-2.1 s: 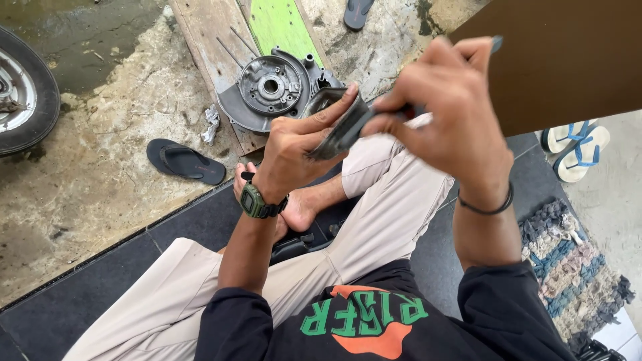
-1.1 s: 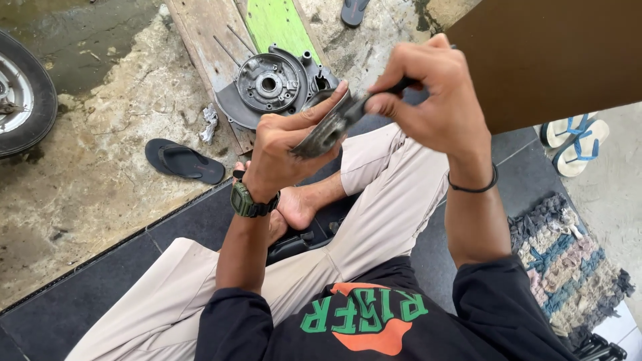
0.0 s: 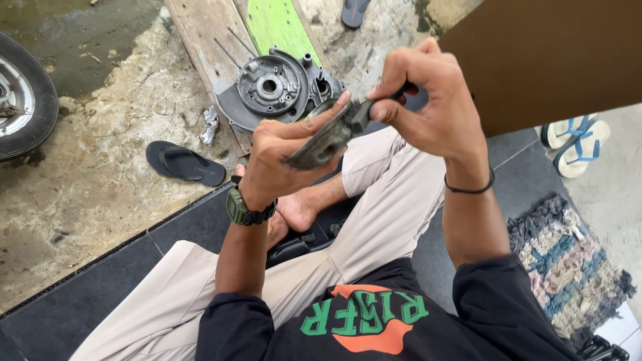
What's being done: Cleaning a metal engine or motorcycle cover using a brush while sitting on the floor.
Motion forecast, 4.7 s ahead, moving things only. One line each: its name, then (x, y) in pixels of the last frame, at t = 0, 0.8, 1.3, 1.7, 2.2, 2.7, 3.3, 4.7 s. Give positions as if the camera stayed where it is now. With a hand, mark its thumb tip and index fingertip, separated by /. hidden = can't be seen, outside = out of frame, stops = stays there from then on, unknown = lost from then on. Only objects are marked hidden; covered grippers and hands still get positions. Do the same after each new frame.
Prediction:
gray metal engine cover: (324, 135) (325, 130) (325, 132) (324, 126) (327, 127) (325, 125) (328, 120) (320, 114)
dark-handled cleaning brush: (403, 90) (394, 107) (409, 87) (397, 105) (408, 86) (392, 111) (410, 96) (403, 101)
right hand: (359, 123)/(382, 105) (355, 142)/(380, 125) (362, 117)/(393, 102) (348, 135)/(374, 118) (350, 115)/(387, 99) (336, 131)/(368, 115) (353, 127)/(385, 109) (360, 146)/(389, 116)

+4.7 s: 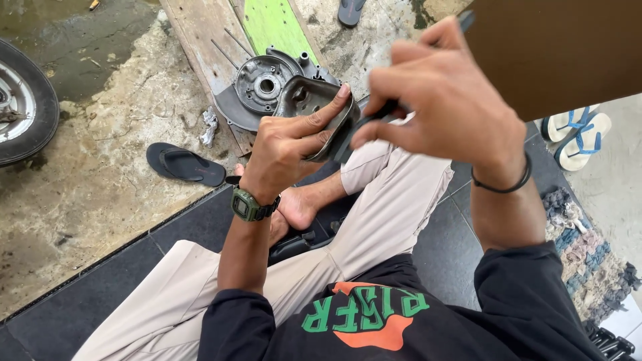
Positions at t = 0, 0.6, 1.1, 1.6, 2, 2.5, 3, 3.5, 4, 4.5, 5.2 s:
dark-handled cleaning brush: (396, 96) (407, 77) (388, 95) (412, 57) (392, 99) (395, 108) (373, 154) (373, 150) (404, 89) (378, 104) (375, 106)
left hand: (332, 137)/(330, 140) (331, 134)/(341, 132) (330, 135)/(346, 125) (333, 133)/(338, 128) (333, 127)/(335, 121) (329, 124)/(333, 120) (332, 125)/(329, 118) (341, 131)/(332, 122) (328, 124)/(331, 122) (336, 130)/(336, 125) (337, 136)/(340, 127)
right hand: (355, 142)/(382, 111) (367, 116)/(398, 86) (347, 135)/(376, 114) (370, 91)/(396, 65) (346, 122)/(377, 102) (348, 106)/(373, 103) (329, 155)/(351, 150) (334, 142)/(357, 144) (346, 88)/(375, 89) (330, 141)/(342, 131) (333, 143)/(338, 136)

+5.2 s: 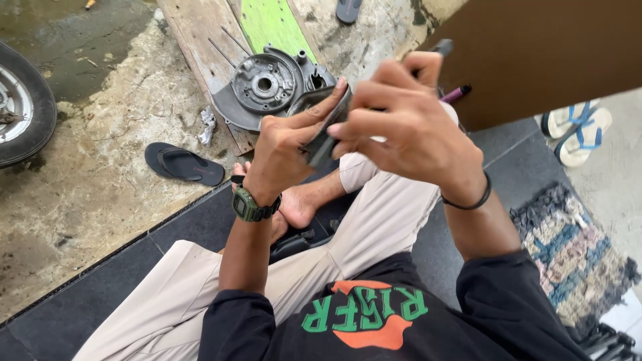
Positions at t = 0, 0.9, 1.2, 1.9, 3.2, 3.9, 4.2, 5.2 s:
dark-handled cleaning brush: (376, 104) (400, 86) (388, 95) (389, 94) (378, 98) (382, 96) (382, 98) (374, 100)
right hand: (333, 142)/(338, 135) (352, 113)/(370, 109) (345, 128)/(353, 123) (346, 125)/(356, 126) (347, 124)/(345, 125) (343, 127)/(345, 126) (340, 127)/(347, 125) (334, 131)/(341, 130)

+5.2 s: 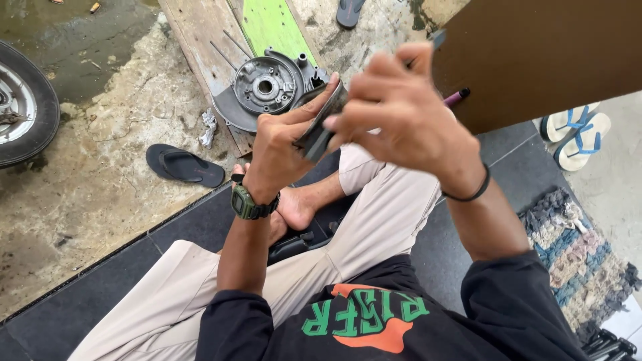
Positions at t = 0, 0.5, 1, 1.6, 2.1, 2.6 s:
dark-handled cleaning brush: (372, 97) (386, 63) (366, 90) (386, 64) (370, 84) (393, 55)
left hand: (339, 132)/(334, 118) (324, 130)/(324, 127) (334, 128)/(334, 119) (332, 138)/(333, 128) (337, 134)/(336, 123) (335, 136)/(333, 133)
right hand: (333, 128)/(339, 127) (344, 101)/(357, 93) (334, 125)/(332, 124) (346, 106)/(355, 99) (329, 119)/(336, 119) (351, 100)/(367, 92)

